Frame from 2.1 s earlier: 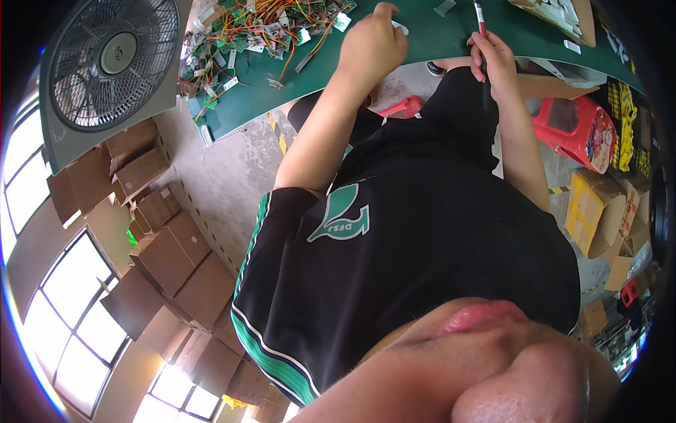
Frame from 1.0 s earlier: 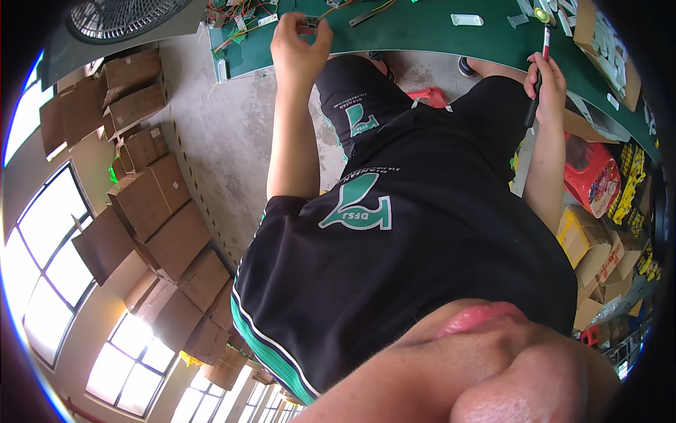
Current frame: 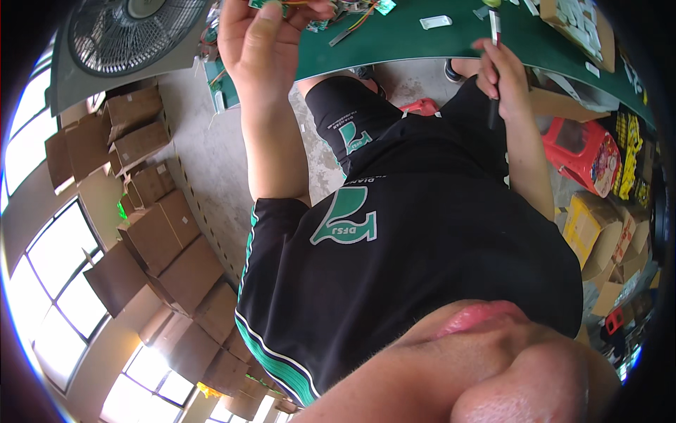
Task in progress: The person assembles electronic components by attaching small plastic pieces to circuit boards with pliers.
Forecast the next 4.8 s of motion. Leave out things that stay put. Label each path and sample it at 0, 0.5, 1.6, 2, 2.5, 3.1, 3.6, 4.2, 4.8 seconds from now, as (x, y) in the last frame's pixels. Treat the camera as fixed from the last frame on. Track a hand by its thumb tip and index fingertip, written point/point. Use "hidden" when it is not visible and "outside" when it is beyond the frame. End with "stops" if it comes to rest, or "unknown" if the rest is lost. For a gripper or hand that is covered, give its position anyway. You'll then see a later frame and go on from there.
small hammer with red and black handle: (494, 51) (463, 46) (479, 86) (482, 82) (486, 77) (490, 71) stops
green circuit board with orange wires: (267, 4) (383, 62) (437, 42) hidden hidden hidden hidden hidden hidden
left hand: outside (389, 67)/(409, 60) (424, 52)/(424, 35) (415, 33)/(413, 15) (416, 33)/(408, 20) (416, 36)/(420, 19) (413, 47)/(430, 34) (420, 54)/(429, 32) (426, 60)/(434, 30)
right hand: (489, 46)/(475, 50) (446, 38)/(451, 47) (457, 28)/(459, 32) (443, 18)/(451, 20) (438, 19)/(450, 14) (440, 24)/(449, 13) (439, 23)/(450, 14) (440, 21)/(449, 14) (439, 15)/(450, 15)

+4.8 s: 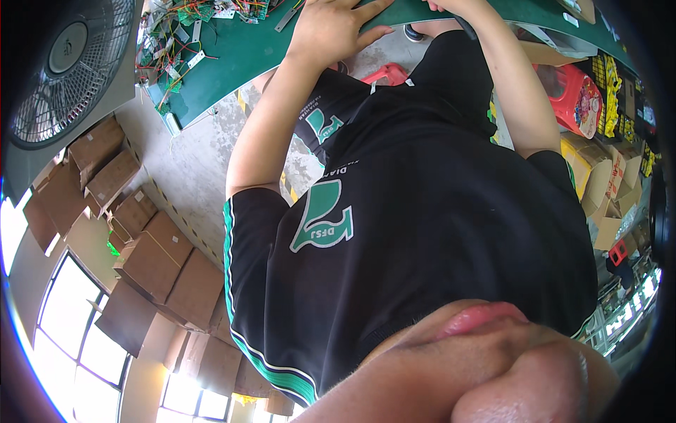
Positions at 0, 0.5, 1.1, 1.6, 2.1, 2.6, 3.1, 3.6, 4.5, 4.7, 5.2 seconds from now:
left hand: (393, 28)/outside (394, 27)/outside (384, 24)/outside (378, 25)/outside (377, 28)/outside (387, 27)/outside (382, 27)/outside (384, 24)/outside stops

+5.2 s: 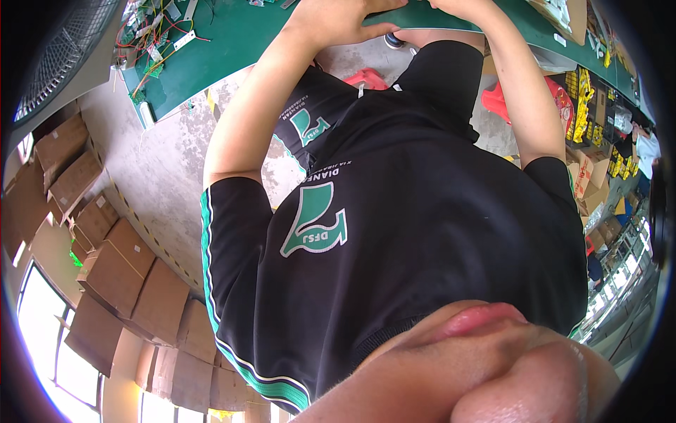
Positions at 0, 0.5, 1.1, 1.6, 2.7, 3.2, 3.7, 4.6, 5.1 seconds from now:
small hammer with red and black handle: hidden hidden hidden (458, 10) (498, 47) hidden hidden hidden (457, 1)
right hand: outside outside outside (454, 15)/(457, 9) outside outside outside outside outside

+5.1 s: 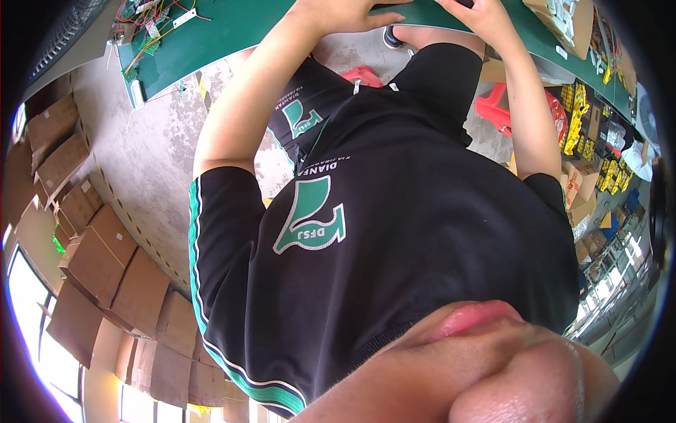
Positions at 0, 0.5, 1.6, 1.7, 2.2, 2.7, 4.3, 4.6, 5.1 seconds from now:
right hand: outside outside outside outside/(464, 5) (458, 12)/(464, 16) (433, 1)/outside outside outside outside

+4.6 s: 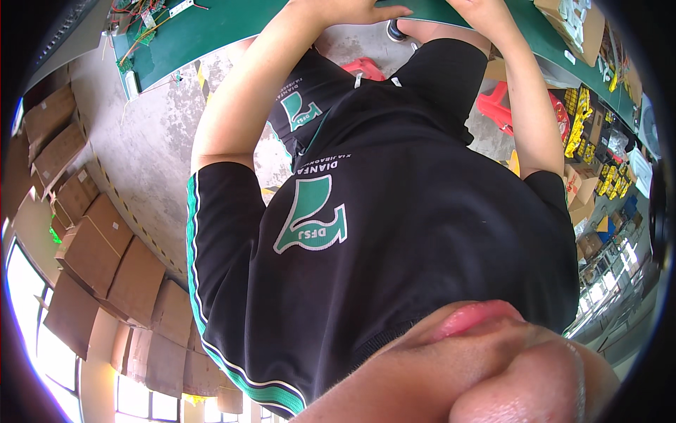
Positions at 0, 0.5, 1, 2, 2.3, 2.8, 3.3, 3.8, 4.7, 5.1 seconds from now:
small hammer with red and black handle: hidden hidden hidden hidden hidden hidden hidden (510, 14) (483, 27) (490, 15)
right hand: outside outside outside outside outside outside outside (501, 21)/(492, 16) (480, 28)/(481, 24) (485, 21)/(477, 23)

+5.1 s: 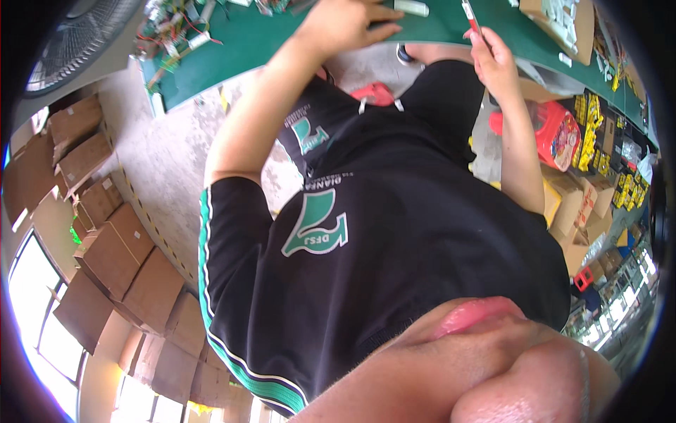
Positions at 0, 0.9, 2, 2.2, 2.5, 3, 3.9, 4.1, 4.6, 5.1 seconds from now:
small hammer with red and black handle: (476, 30) (483, 4) (516, 19) (508, 13) (504, 13) stops
right hand: (472, 36)/(466, 39) (484, 8)/(471, 7) (509, 19)/(499, 4) (501, 14)/outside (500, 13)/(488, 0) (501, 9)/(488, 6) (503, 6)/(490, 0) (502, 4)/outside (497, 5)/outside (504, 5)/(492, 1)

